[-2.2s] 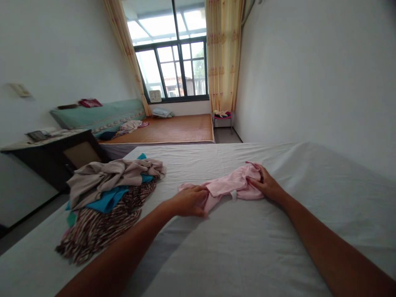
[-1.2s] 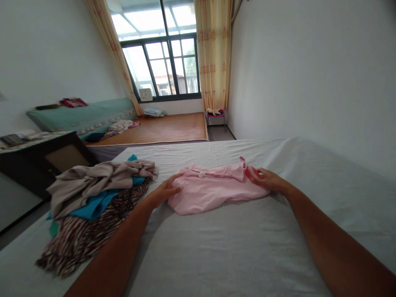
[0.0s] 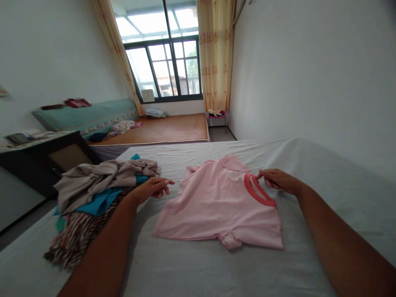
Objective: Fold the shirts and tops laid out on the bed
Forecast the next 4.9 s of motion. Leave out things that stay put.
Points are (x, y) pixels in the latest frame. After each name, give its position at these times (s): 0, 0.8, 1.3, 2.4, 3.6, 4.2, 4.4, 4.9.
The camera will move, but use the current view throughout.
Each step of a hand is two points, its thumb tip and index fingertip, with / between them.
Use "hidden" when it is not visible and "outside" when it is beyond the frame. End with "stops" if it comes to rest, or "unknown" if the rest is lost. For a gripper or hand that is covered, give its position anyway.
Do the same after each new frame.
pink T-shirt with red collar: (220, 205) (218, 206) (216, 205) (216, 208) (213, 191) (215, 191) (215, 194) (214, 178)
left hand: (169, 185)/(174, 184) (191, 168)/(192, 166) (187, 163)/(187, 164) (178, 175)/(184, 170) (176, 162)/(175, 160) (188, 213)/(196, 204) (168, 222)/(181, 212) (176, 173)/(177, 174)
right hand: (261, 172)/(258, 180) (238, 163)/(237, 158) (236, 159)/(236, 157) (249, 170)/(250, 167) (250, 155)/(251, 155) (255, 217)/(240, 208) (269, 223)/(246, 215) (245, 166)/(248, 178)

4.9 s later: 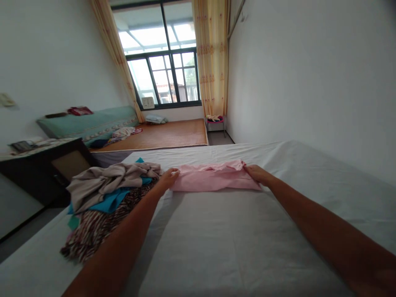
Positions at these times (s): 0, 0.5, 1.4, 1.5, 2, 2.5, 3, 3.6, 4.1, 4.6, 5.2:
pink T-shirt with red collar: (213, 178) (212, 179) (216, 181) (218, 181) (221, 179) (226, 179) (224, 180) (206, 182) (210, 181) (217, 184) (217, 184)
left hand: (179, 174)/(179, 175) (176, 181)/(183, 178) (182, 174)/(175, 174) (183, 175)/(176, 176) (200, 167)/(196, 165) (211, 169)/(210, 165) (201, 179)/(198, 171) (190, 167)/(193, 162) (238, 186)/(237, 178) (215, 197)/(220, 187) (218, 205)/(226, 199)
right hand: (241, 166)/(245, 176) (245, 177)/(242, 175) (255, 175)/(250, 173) (257, 174)/(252, 173) (253, 176)/(249, 176) (253, 178)/(248, 177) (258, 174)/(254, 174) (254, 180)/(249, 180) (253, 181)/(248, 182) (244, 177)/(239, 177) (215, 172)/(213, 167)

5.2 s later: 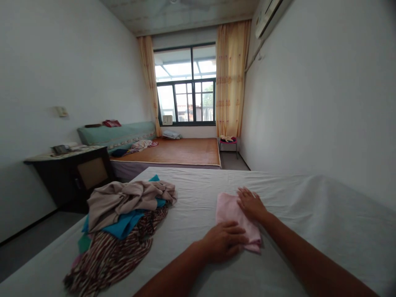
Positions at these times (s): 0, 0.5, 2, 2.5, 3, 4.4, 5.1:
pink T-shirt with red collar: (235, 218) (237, 222) (316, 230) outside stops
beige printed T-shirt: (125, 198) (125, 198) (125, 198) (125, 198) (125, 198) (173, 189) (237, 209)
left hand: (242, 251)/(251, 245) (226, 229)/(233, 223) (219, 220)/(223, 214) (219, 220)/(222, 216) (220, 223)/(223, 213) (224, 173)/(227, 170) (192, 222)/(195, 219)
right hand: (235, 203)/(232, 196) (243, 209)/(243, 199) (332, 230)/(318, 220) unknown

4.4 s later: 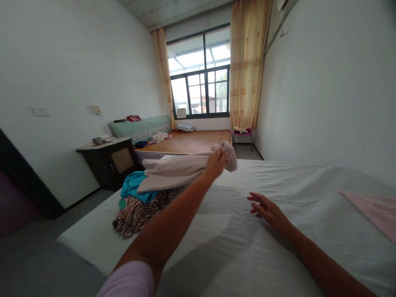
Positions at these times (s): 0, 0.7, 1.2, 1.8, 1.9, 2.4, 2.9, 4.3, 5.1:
beige printed T-shirt: (183, 169) (239, 189) (245, 171) (239, 190) (239, 192) (240, 195) (240, 198) (245, 206) (248, 207)
left hand: (225, 156)/(228, 154) (199, 197)/(202, 195) (186, 144)/(186, 141) (206, 205)/(215, 195) (207, 213)/(217, 200) (192, 190)/(191, 193) (193, 191)/(191, 194) (190, 188)/(190, 189) (208, 172)/(203, 169)
right hand: (254, 203)/(250, 193) (284, 188)/(285, 195) unknown

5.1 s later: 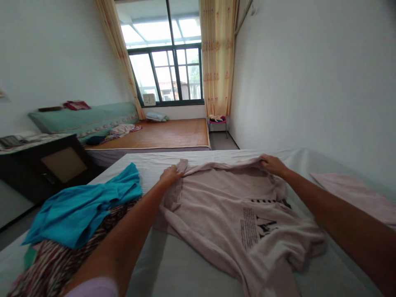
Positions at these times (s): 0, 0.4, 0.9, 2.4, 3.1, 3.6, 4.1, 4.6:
beige printed T-shirt: (232, 210) (232, 208) (227, 205) (223, 210) (223, 217) (219, 191) (221, 191) (226, 196)
left hand: (183, 173)/(178, 170) (171, 163)/(169, 165) (169, 162)/(170, 160) (147, 212)/(153, 207) (136, 243)/(145, 228) (154, 183)/(148, 177) (157, 196)/(154, 190) (150, 205)/(156, 198)
right hand: (263, 162)/(259, 162) (265, 145)/(264, 146) unknown

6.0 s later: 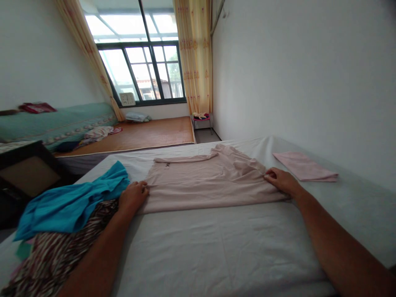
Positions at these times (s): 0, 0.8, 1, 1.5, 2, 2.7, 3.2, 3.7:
left hand: (146, 188)/(145, 185) (156, 188)/(159, 181) (164, 191)/(166, 184) (163, 191)/(166, 184) (163, 185)/(165, 183) (159, 161)/(162, 163) (154, 167)/(157, 164) (160, 157)/(161, 159)
right hand: (264, 177)/(266, 177) (249, 174)/(244, 169) (249, 172)/(248, 165) (239, 158)/(238, 158) (230, 149)/(233, 147) (226, 145)/(227, 145) (242, 155)/(235, 153) (240, 139)/(237, 140)

